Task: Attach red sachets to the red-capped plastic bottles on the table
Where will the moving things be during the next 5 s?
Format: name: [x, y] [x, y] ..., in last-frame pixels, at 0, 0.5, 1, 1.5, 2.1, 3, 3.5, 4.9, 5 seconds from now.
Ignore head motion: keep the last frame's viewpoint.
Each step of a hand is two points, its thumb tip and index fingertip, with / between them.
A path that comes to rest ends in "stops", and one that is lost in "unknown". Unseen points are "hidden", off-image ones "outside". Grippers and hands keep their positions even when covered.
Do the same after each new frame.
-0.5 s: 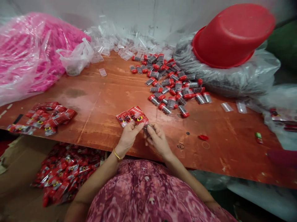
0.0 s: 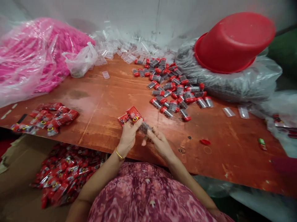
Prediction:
red-capped plastic bottle: [143, 126] [140, 127] [143, 130] [144, 124] [147, 123] [126, 128] hidden hidden hidden
red printed sachet: [135, 117] [131, 119] [134, 122] [143, 117] [146, 120] [124, 127] hidden hidden hidden
red-capped plastic bottle: [167, 112] [167, 112] [167, 112] [167, 112] [167, 112] [167, 112] [160, 117] [163, 118] [163, 118]
left hand: [145, 120]/[145, 122] [140, 122]/[144, 120] [145, 124]/[146, 124] [146, 124]/[152, 127] [146, 127]/[147, 134] [131, 129]/[132, 129] [68, 149]/[62, 147] [137, 115]/[136, 111] [139, 117]/[139, 112]
right hand: [146, 130]/[144, 130] [147, 129]/[143, 133] [145, 134]/[143, 135] [144, 133]/[143, 137] [147, 130]/[146, 136] [134, 132]/[141, 134] [160, 121]/[160, 115] unknown

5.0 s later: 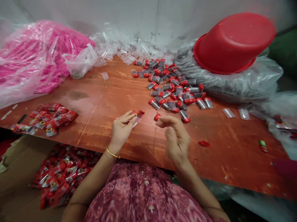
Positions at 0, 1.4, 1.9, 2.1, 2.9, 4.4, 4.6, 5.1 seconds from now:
red-capped plastic bottle: [159, 118] [161, 120] [158, 136] [155, 137] [146, 129] hidden hidden hidden
red printed sachet: [138, 117] [135, 120] [140, 123] [141, 127] [140, 122] hidden hidden hidden
red-capped plastic bottle: [184, 116] [184, 116] [184, 116] [184, 116] [184, 116] [181, 114] [165, 121] [161, 121]
left hand: [137, 118]/[137, 113] [138, 120]/[137, 123] [142, 122]/[141, 127] [144, 125]/[143, 128] [143, 123]/[144, 126] unknown
right hand: [165, 130]/[158, 124] [160, 123]/[163, 115] [163, 135]/[157, 137] [158, 135]/[154, 137] [149, 131]/[145, 128] [181, 119]/[182, 114] [171, 125]/[166, 115] [159, 129]/[156, 125]

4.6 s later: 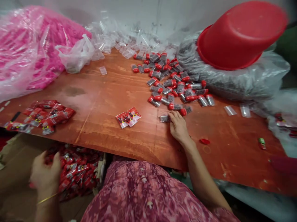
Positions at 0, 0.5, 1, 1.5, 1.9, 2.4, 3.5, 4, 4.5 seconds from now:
red-capped plastic bottle: [166, 118] [162, 120] [164, 119] [164, 119] [164, 119] [164, 119] [163, 127] [158, 135] [153, 130]
red printed sachet: hidden hidden hidden hidden [145, 116] [141, 121] [141, 120] [144, 125] [145, 118]
left hand: [69, 145]/[65, 139] [135, 116]/[137, 115] [135, 114]/[136, 114] [135, 113]/[136, 112] [142, 114]/[142, 109] [147, 123]/[145, 123] [139, 114]/[139, 118] [145, 120]/[144, 123] [152, 125]/[147, 123]
right hand: [172, 122]/[167, 113] [160, 127]/[157, 123] [151, 127]/[147, 125] [150, 129]/[145, 127] [145, 118]/[141, 119] [147, 121]/[146, 130] [165, 129]/[164, 128] [159, 134]/[158, 135] [156, 132]/[153, 130]

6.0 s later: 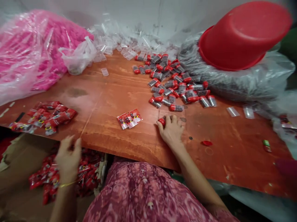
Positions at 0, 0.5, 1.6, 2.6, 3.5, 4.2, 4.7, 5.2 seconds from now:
red-capped plastic bottle: [163, 121] [160, 120] [163, 119] [159, 123] [156, 133] [148, 127] [145, 123] [113, 128]
red printed sachet: hidden hidden [142, 115] [138, 118] [141, 123] [140, 117] [137, 116] [111, 126]
right hand: [160, 121]/[167, 116] [156, 127]/[156, 122] [146, 116]/[143, 121] [159, 125]/[160, 118] [154, 136]/[155, 133] [148, 129]/[145, 128] [146, 128]/[145, 127] [156, 113]/[158, 111]

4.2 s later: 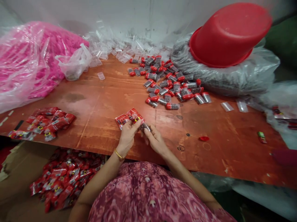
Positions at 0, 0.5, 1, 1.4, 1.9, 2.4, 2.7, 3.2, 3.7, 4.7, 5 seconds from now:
red-capped plastic bottle: [144, 126] [141, 122] [110, 128] hidden hidden hidden hidden hidden hidden hidden hidden
red printed sachet: [136, 117] [134, 116] [109, 127] hidden hidden hidden hidden hidden hidden hidden hidden
red-capped plastic bottle: [173, 106] [173, 106] [173, 106] [159, 116] [154, 119] [156, 119] [156, 119] [156, 119] [156, 119] [158, 127] [149, 130]
red printed sachet: hidden hidden hidden hidden hidden [140, 114] [133, 114] [141, 115] [136, 118] [135, 120] [136, 121]
left hand: [144, 121]/[140, 121] [143, 119]/[142, 118] [117, 133]/[117, 132] unknown
right hand: [145, 128]/[143, 128] [143, 127]/[142, 126] [152, 112]/[155, 110] [158, 120]/[162, 112] [154, 125]/[152, 120] [136, 115]/[137, 117] [136, 115]/[136, 123] [144, 114]/[146, 123] [141, 121]/[140, 126] [159, 130]/[156, 125] [154, 133]/[147, 132]

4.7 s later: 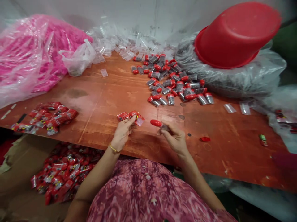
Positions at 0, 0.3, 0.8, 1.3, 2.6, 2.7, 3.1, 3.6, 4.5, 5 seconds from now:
red-capped plastic bottle: [160, 125] [150, 128] [148, 127] [147, 124] [50, 154] hidden hidden hidden hidden hidden
red printed sachet: [137, 118] [138, 119] [138, 119] [138, 116] [49, 153] hidden hidden hidden hidden hidden
red-capped plastic bottle: [154, 101] [154, 101] [154, 101] [154, 101] [150, 102] [148, 107] [149, 116] stops
left hand: [137, 115]/[137, 120] [139, 116]/[138, 121] [143, 118]/[140, 119] [143, 117]/[141, 119] [65, 150]/[64, 154] unknown
right hand: [161, 129]/[158, 123] [156, 132]/[149, 130] [152, 131]/[144, 127] [149, 130]/[149, 119] [153, 107]/[152, 102] [152, 111]/[150, 107] [151, 124]/[151, 118] [145, 125]/[142, 123] [141, 117]/[142, 124] [140, 123]/[138, 124]

